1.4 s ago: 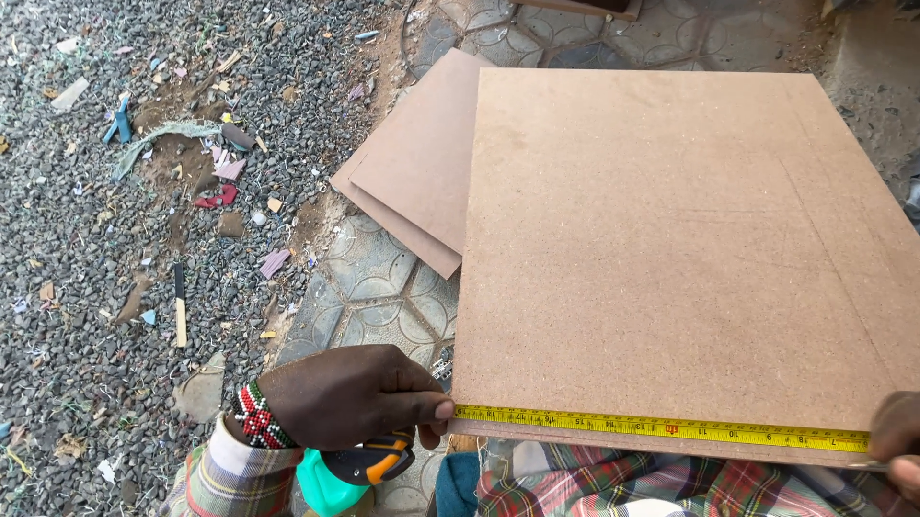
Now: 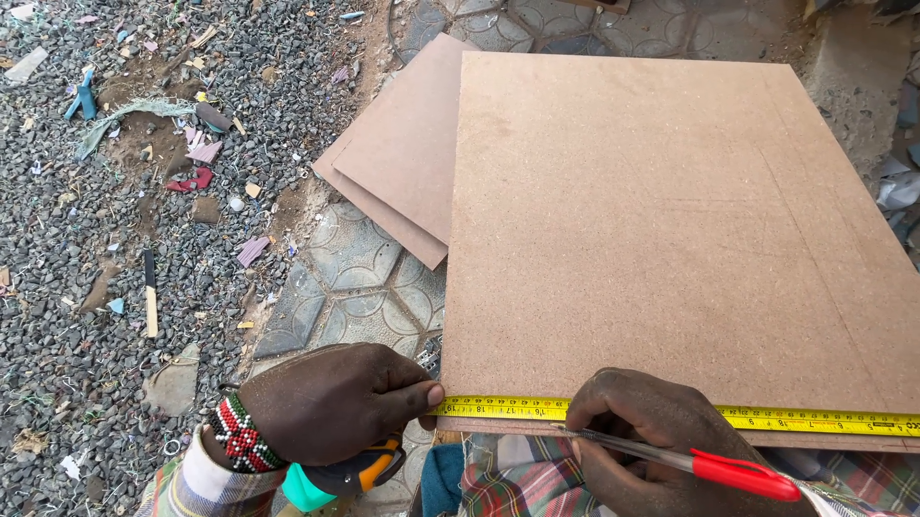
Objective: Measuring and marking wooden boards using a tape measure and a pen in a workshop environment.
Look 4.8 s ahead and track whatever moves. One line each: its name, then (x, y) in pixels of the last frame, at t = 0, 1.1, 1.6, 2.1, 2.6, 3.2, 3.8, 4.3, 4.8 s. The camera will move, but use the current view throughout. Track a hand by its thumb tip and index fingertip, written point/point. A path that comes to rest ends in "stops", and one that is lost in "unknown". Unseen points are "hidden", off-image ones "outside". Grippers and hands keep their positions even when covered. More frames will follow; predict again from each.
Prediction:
orange and black tape measure with yellow blade: (359, 468) (362, 477) (364, 479) (365, 475) (368, 476) (368, 476) (366, 391) (423, 259) (460, 175)
clear pen with red cap: (683, 462) (677, 449) (678, 448) (678, 448) (675, 444) (667, 439) (835, 454) outside outside
square brown fibreboard panel with pencil line: (661, 230) (653, 223) (654, 221) (652, 219) (656, 216) (657, 216) (670, 228) (605, 234) (685, 200)
left hand: (442, 395)/(422, 434) (440, 402)/(426, 438) (440, 402)/(428, 441) (440, 404)/(430, 439) (442, 401)/(431, 438) (442, 402)/(434, 438) (421, 317)/(389, 355) unknown
right hand: (583, 447)/(577, 437) (576, 444)/(572, 442) (585, 440)/(579, 440) (583, 444)/(578, 443) (584, 441)/(578, 441) (578, 437)/(573, 439) (721, 399)/(687, 367) (894, 255)/(884, 278) (915, 270)/(867, 268)

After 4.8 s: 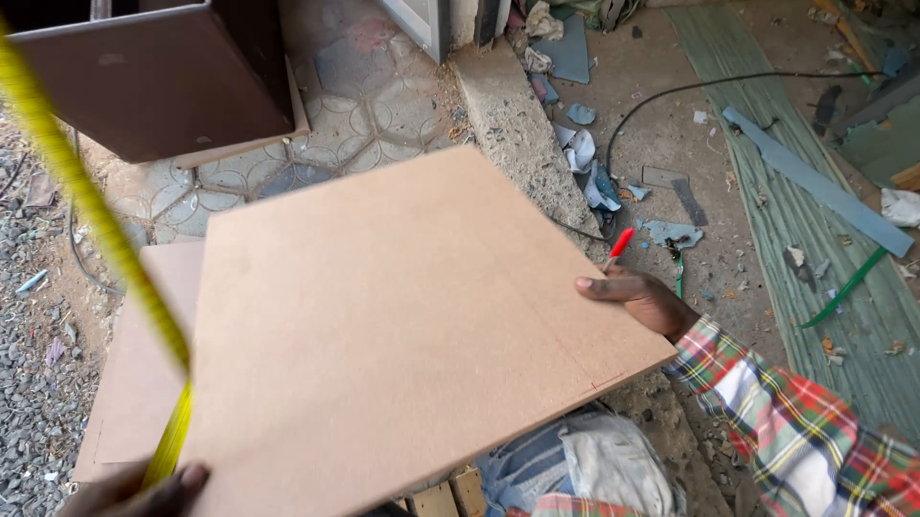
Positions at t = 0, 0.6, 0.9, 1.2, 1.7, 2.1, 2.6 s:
orange and black tape measure with yellow blade: (155, 485) (226, 377) (279, 475) (336, 482) (307, 466) (229, 389) (247, 392)
clear pen with red cap: (615, 251) (607, 140) (622, 222) (559, 230) (436, 246) (299, 263) (300, 234)
square brown fibreboard panel with pencil line: (402, 330) (542, 118) (547, 165) (542, 173) (536, 184) (551, 154) (551, 154)
square brown fibreboard panel: (147, 352) (147, 352) (147, 352) (147, 352) (192, 332) (133, 302) (213, 276)
left hand: (206, 433)/(222, 447) (244, 325)/(262, 321) (272, 449)/(280, 443) (328, 462)/(335, 450) (283, 431)/(299, 446) (198, 343)/(210, 352) (207, 317)/(239, 331)
right hand: (584, 285)/(564, 291) (571, 147)/(583, 132) (592, 221)/(589, 219) unknown

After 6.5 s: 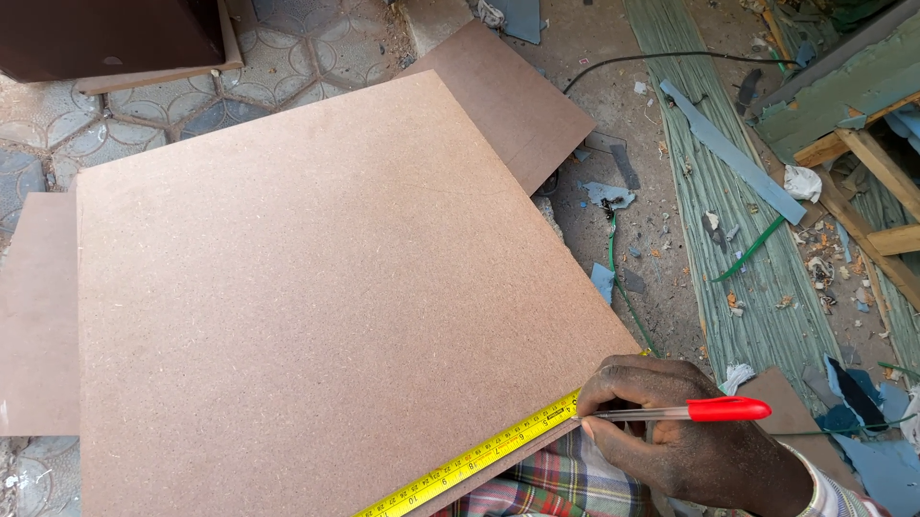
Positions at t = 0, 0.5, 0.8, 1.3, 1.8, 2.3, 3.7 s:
clear pen with red cap: (673, 412) (669, 398) (672, 381) (624, 363) outside outside outside
right hand: (586, 419)/(588, 421) (589, 414)/(589, 414) (592, 414)/(591, 415) (596, 382)/(597, 374) outside outside outside

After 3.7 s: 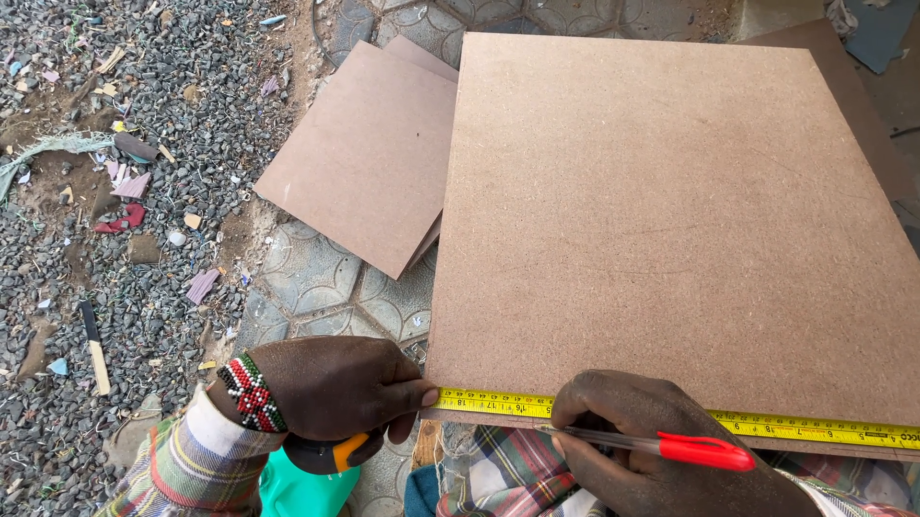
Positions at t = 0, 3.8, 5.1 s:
orange and black tape measure with yellow blade: (331, 449) (395, 246) outside
clear pen with red cap: (647, 445) (619, 134) outside
square brown fibreboard panel: (668, 223) outside outside
square brown fibreboard panel: (367, 155) (388, 103) outside
left hand: (438, 397)/(393, 442) (395, 195)/(396, 218) outside
right hand: (559, 435)/(565, 435) (598, 137)/(592, 173) outside

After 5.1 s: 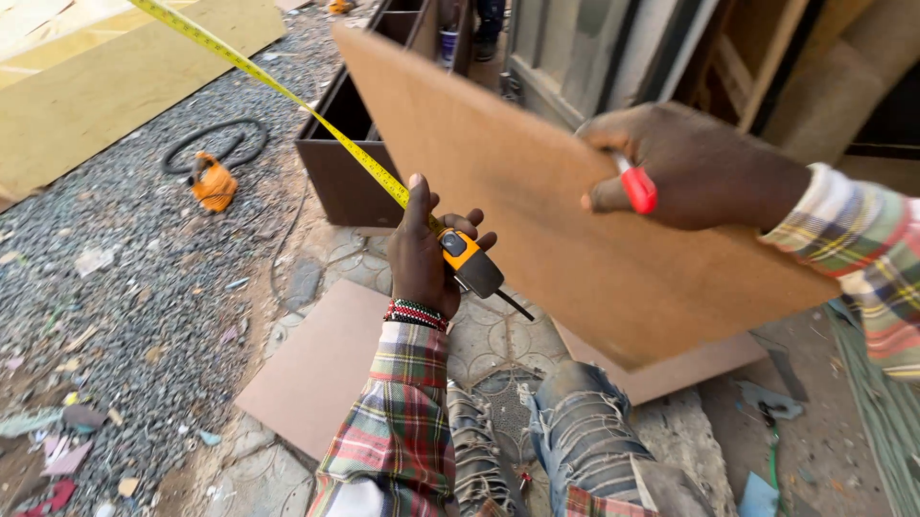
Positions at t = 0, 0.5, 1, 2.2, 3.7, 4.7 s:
orange and black tape measure with yellow blade: (469, 261) (448, 415) (380, 443) outside outside (324, 439)
clear pen with red cap: (630, 177) (506, 447) (687, 355) (635, 500) (777, 423) (678, 462)
square brown fibreboard panel: (575, 223) (570, 357) (510, 382) (547, 407) (536, 397) (555, 377)
left hand: (416, 183)/(441, 202) (444, 364)/(456, 345) (393, 377)/(389, 375) (426, 450)/(405, 477) (418, 451)/(394, 474) (341, 366)/(333, 392)
right hand: (587, 211)/(601, 200) (520, 424)/(500, 385) (666, 343)/(692, 361) (596, 501)/(594, 452) (778, 390)/(701, 381) (641, 495)/(624, 418)

